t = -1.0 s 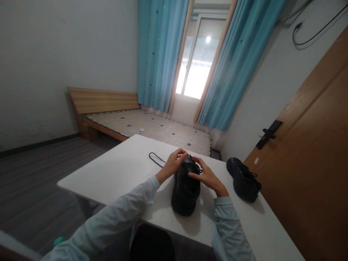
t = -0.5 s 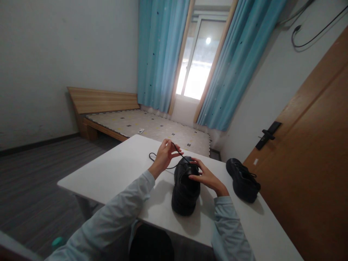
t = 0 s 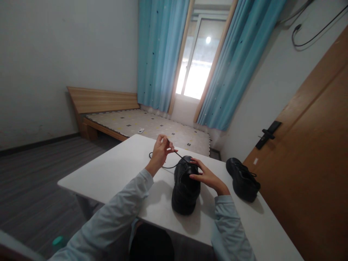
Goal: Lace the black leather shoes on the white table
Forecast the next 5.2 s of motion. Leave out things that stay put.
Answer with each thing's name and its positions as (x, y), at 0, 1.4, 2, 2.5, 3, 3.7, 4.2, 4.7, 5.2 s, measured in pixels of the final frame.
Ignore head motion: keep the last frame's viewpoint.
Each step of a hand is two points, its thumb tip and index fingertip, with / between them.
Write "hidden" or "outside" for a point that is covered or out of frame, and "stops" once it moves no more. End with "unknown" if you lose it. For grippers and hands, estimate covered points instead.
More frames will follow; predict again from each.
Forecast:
black shoelace: (182, 157) (184, 166) (187, 162) (195, 164) (195, 171) (177, 164) (176, 166) (176, 165) (178, 164)
left hand: (167, 136)/(166, 140) (185, 169)/(183, 167) (186, 176)/(191, 158) (186, 177)/(191, 163) (185, 176)/(189, 164) (167, 156)/(168, 154) (160, 159)/(161, 160) (168, 152)/(169, 153) (187, 153)/(188, 152)
right hand: (190, 176)/(190, 159) (186, 172)/(185, 171) (186, 170)/(187, 171) (206, 159)/(205, 163) (210, 157)/(209, 163) (207, 171)/(202, 173) (202, 160)/(203, 162) (197, 163)/(197, 164) (200, 159)/(198, 160)

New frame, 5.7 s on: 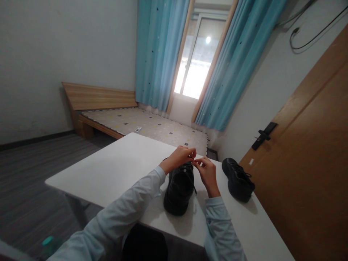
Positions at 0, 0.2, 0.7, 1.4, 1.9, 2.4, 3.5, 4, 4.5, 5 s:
black shoelace: (189, 163) (189, 165) (193, 160) (191, 166) (191, 166) (191, 166) (188, 162) (180, 161) (178, 162) (176, 163)
left hand: (193, 160)/(194, 158) (192, 162)/(194, 161) (189, 168)/(188, 166) (189, 167)/(189, 167) (188, 167)/(188, 166) (187, 167)/(188, 167) (184, 147)/(184, 149) (170, 132)/(170, 137) unknown
right hand: (192, 161)/(193, 163) (191, 163)/(193, 164) (198, 162)/(198, 164) (192, 166)/(194, 173) (191, 166)/(194, 173) (191, 166)/(192, 173) (200, 162)/(201, 157) (192, 164)/(194, 164) (187, 164)/(185, 167) (186, 167)/(182, 168)

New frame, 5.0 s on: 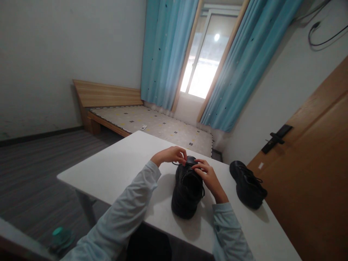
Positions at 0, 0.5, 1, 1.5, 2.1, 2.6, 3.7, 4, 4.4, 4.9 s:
black shoelace: (185, 164) (185, 166) (186, 167) (184, 169) (187, 167) (188, 167) (194, 162) (200, 164) (205, 166) (204, 169)
left hand: (186, 164)/(187, 162) (184, 168)/(184, 166) (185, 168)/(184, 167) (182, 169)/(182, 169) (184, 168)/(184, 168) (189, 172)/(184, 168) (193, 160)/(189, 160) (193, 179)/(200, 162) (191, 180)/(200, 166) (193, 177)/(200, 165)
right hand: (195, 168)/(191, 169) (195, 168)/(189, 168) (195, 168)/(190, 168) (195, 168)/(190, 167) (195, 167)/(190, 167) (193, 167)/(189, 168) (199, 163)/(198, 165) (216, 156)/(213, 160) (237, 156)/(235, 161) (217, 160)/(218, 162)

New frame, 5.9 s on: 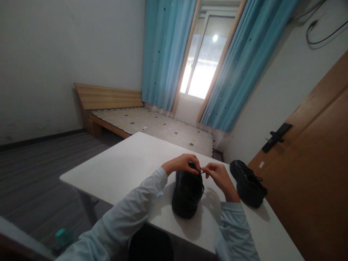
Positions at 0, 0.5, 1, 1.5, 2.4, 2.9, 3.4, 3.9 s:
black shoelace: (201, 172) (199, 170) (199, 171) (196, 165) (193, 168) stops
left hand: (198, 174)/(200, 171) (199, 175)/(198, 169) (199, 173)/(198, 172) (197, 153)/(194, 155) (194, 156)/(193, 162) (194, 164)/(189, 164) (193, 166)/(189, 166) (189, 162)/(185, 165)
right hand: (201, 166)/(205, 175) (198, 168)/(201, 168) (198, 169)/(200, 167) (197, 180)/(195, 165) (199, 177)/(196, 165) (199, 165)/(199, 166) (196, 164)/(197, 167) (200, 162)/(201, 169)

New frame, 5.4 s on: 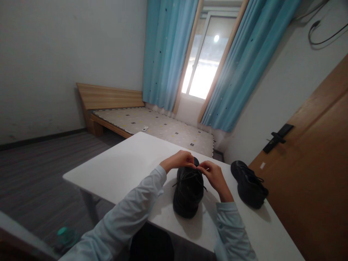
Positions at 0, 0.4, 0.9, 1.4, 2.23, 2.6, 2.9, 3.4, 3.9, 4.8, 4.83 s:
left hand: (196, 169)/(193, 166) (194, 165)/(193, 165) (194, 159)/(190, 164) (198, 169)/(193, 168) (191, 164)/(185, 166) (188, 166)/(183, 167) (187, 166)/(183, 166) (198, 168)/(196, 166) (196, 170)/(194, 170) (189, 167)/(193, 167) (188, 167)/(193, 167)
right hand: (198, 166)/(199, 169) (200, 166)/(202, 170) (202, 166)/(203, 167) (197, 165)/(201, 171) (203, 170)/(207, 174) (203, 172)/(206, 175) (202, 172)/(205, 172) (202, 169)/(198, 169) (197, 166)/(198, 169) (203, 169)/(206, 173) (203, 169)/(206, 173)

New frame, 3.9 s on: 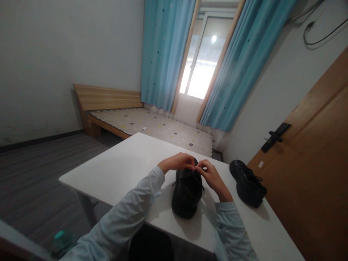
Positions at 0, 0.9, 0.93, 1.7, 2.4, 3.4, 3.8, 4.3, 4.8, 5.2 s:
left hand: (195, 170)/(192, 170) (187, 167)/(192, 167) (186, 167)/(191, 167) (181, 169)/(184, 169) (196, 171)/(193, 168) (185, 168)/(182, 166) (186, 169)/(182, 167) (187, 171)/(179, 171) (189, 167)/(187, 167) (197, 157)/(195, 157)
right hand: (195, 166)/(197, 169) (201, 169)/(205, 173) (201, 169)/(204, 173) (201, 173)/(204, 177) (198, 165)/(201, 172) (201, 173)/(208, 176) (199, 171)/(208, 175) (204, 173)/(208, 182) (203, 186)/(205, 188) (208, 164)/(204, 162)

